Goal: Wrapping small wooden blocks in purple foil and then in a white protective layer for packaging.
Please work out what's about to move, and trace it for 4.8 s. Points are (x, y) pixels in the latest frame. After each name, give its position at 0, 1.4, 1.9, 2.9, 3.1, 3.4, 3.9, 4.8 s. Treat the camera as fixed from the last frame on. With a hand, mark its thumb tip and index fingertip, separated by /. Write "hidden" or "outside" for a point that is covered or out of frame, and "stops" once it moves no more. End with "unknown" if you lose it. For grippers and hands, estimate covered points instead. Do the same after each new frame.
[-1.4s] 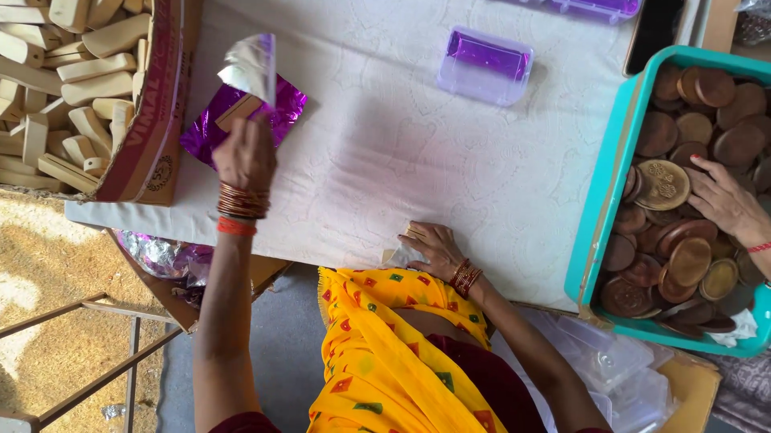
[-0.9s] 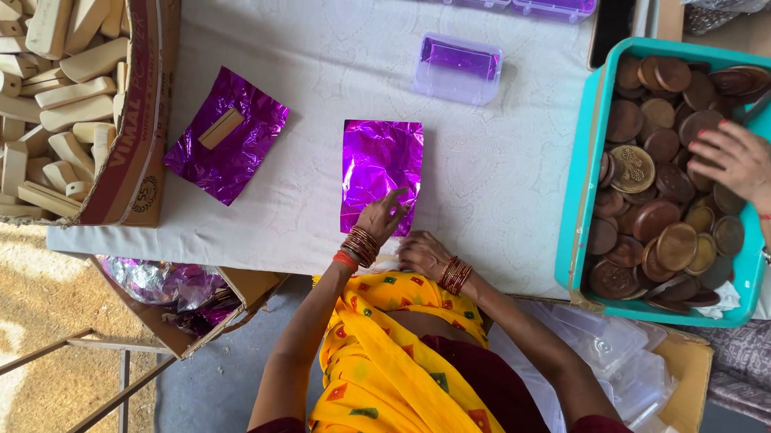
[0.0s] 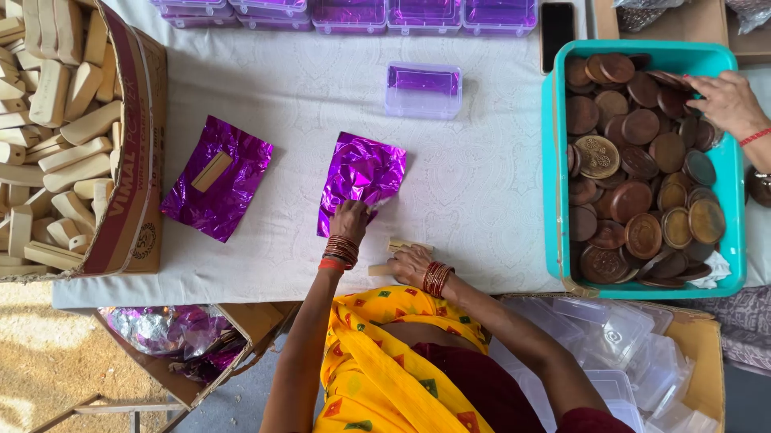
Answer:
purple and silver foil sheet: (361, 183) (380, 199) (387, 195) (404, 217) stops
small wooden block: (382, 269) (436, 242) (387, 221) (418, 188) (408, 191) (407, 202) (417, 197) (412, 195)
small wooden block: (407, 247) (455, 200) (455, 200) (455, 200) (455, 200) (455, 200) (455, 200) (396, 170)
left hand: (366, 213)/(364, 208) (362, 234)/(358, 204) (399, 248)/(400, 223) (419, 265)/(422, 259) (423, 275)/(418, 267) (419, 238)/(416, 234) (397, 207)/(410, 184) (395, 222)/(403, 176)
right hand: (400, 276)/(392, 267) (442, 253)/(443, 235) (390, 234)/(387, 214) (419, 197)/(424, 186) (416, 198)/(420, 179) (417, 200)/(413, 194) (430, 197)/(427, 188) (411, 222)/(403, 208)

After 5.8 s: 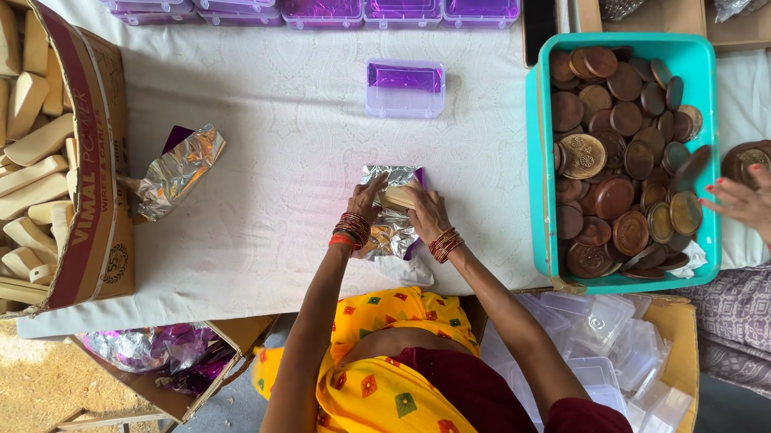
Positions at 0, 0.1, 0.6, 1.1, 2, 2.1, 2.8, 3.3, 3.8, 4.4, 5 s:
left hand: (380, 209)/(386, 171) (384, 214)/(387, 171) (381, 205)/(382, 168) (381, 202)/(383, 166) (392, 245)/(385, 220) (391, 249)/(388, 227) (376, 183)/(371, 173) (384, 194)/(384, 183) (382, 197)/(381, 188) (373, 204)/(381, 197) (394, 194)/(394, 196)

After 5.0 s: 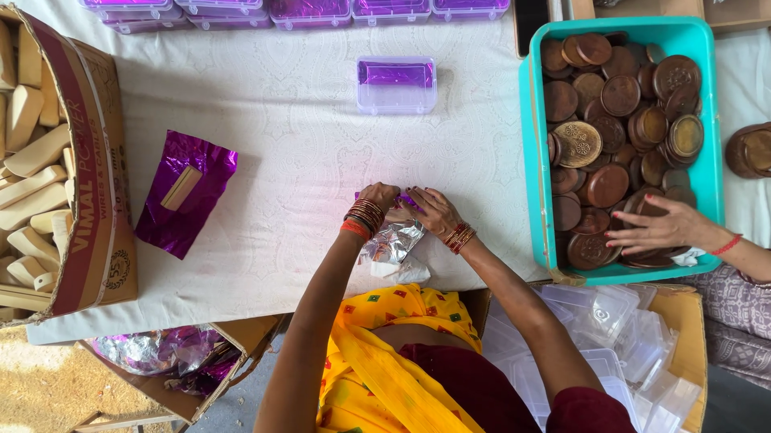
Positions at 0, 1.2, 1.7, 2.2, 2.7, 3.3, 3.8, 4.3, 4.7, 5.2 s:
left hand: (394, 199)/(393, 200) (398, 210)/(397, 197) (397, 206)/(401, 194) (389, 202)/(395, 189) (391, 199)/(391, 188) (389, 194)/(386, 188) (387, 192)/(387, 188) (386, 190)/(388, 187) (386, 191)/(392, 181) (374, 199)/(374, 179)
right hand: (415, 208)/(400, 200) (404, 246)/(399, 237) (389, 268)/(373, 250) (388, 282)/(370, 254) (406, 259)/(384, 252) (411, 252)/(416, 232) (406, 212)/(408, 191) (412, 200)/(407, 178) (405, 200)/(405, 180) (405, 200)/(405, 181)

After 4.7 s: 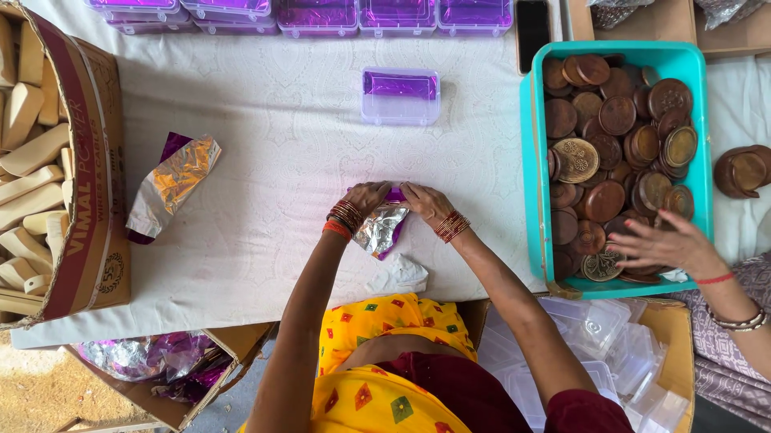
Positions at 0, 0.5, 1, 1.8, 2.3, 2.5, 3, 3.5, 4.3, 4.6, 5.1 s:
left hand: (383, 194)/(389, 185) (371, 202)/(372, 182) (365, 198)/(364, 169) (389, 196)/(389, 188) (383, 197)/(383, 192) (383, 192)/(383, 184) (385, 192)/(386, 181) (385, 193)/(387, 180) (384, 200)/(383, 185) stops
right hand: (402, 203)/(402, 184) (402, 203)/(402, 185) (401, 204)/(403, 185) (393, 232)/(382, 222) (407, 248)/(399, 243) (416, 250)/(407, 245) (420, 255)/(414, 247) (402, 234)/(403, 204) (400, 248)/(414, 219) (396, 247)/(398, 212) (406, 246)/(399, 212)

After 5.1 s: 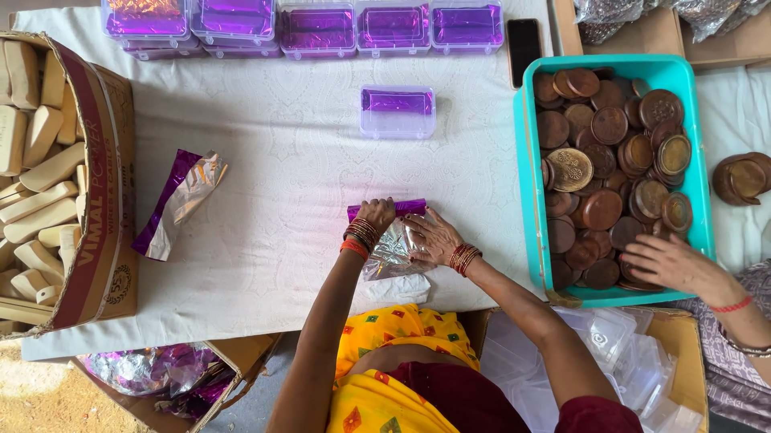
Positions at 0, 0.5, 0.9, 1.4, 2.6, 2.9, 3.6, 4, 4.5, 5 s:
purple and silver foil sheet: (390, 231) (393, 227) (392, 226) (393, 225) (391, 236) (392, 238) (390, 244) (391, 250) (387, 261) (406, 262)
left hand: (388, 212)/(386, 200) (387, 211)/(386, 202) (387, 214)/(389, 207) (387, 216)/(389, 208) (380, 221)/(377, 213) (380, 222)/(377, 218) (382, 245)/(379, 225) (381, 248)/(378, 241) (388, 263)/(381, 250) (392, 281)/(388, 260)
right hand: (410, 257)/(404, 225) (412, 253)/(412, 234) (413, 254)/(406, 227) (418, 253)/(420, 245) (398, 223)/(395, 211) (396, 225)/(388, 205) (397, 248)/(395, 240) (401, 242)/(392, 223) (397, 262)/(395, 255) (407, 277)/(400, 271)

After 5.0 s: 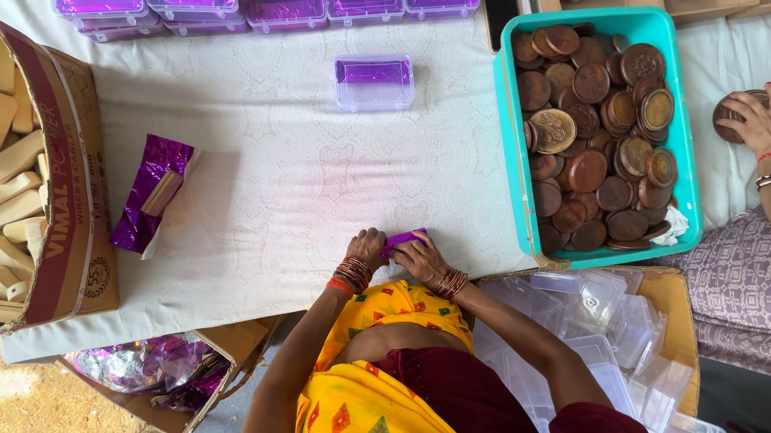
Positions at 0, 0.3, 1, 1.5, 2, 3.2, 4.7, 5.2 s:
purple and silver foil sheet: (399, 242) (389, 235) (389, 199) (407, 194) (405, 161) (374, 92) (365, 97) (365, 97)
clear plastic box with lid: (373, 83) (373, 83) (373, 83) (373, 83) (373, 83) (370, 66) (365, 81) (366, 86)
left hand: (386, 263)/(381, 242) (389, 250)/(375, 237) (394, 217)/(373, 203) (378, 172)/(364, 164) (349, 120)/(333, 121) (342, 75)/(320, 76) (363, 134)/(343, 97) (353, 147)/(338, 113)
right hand: (401, 257)/(394, 251) (414, 230)/(425, 211) (396, 208)/(390, 197) (410, 197)/(409, 190) (409, 164)/(409, 159) (370, 90)/(377, 102) (367, 119)/(389, 82) (382, 131)/(391, 104)

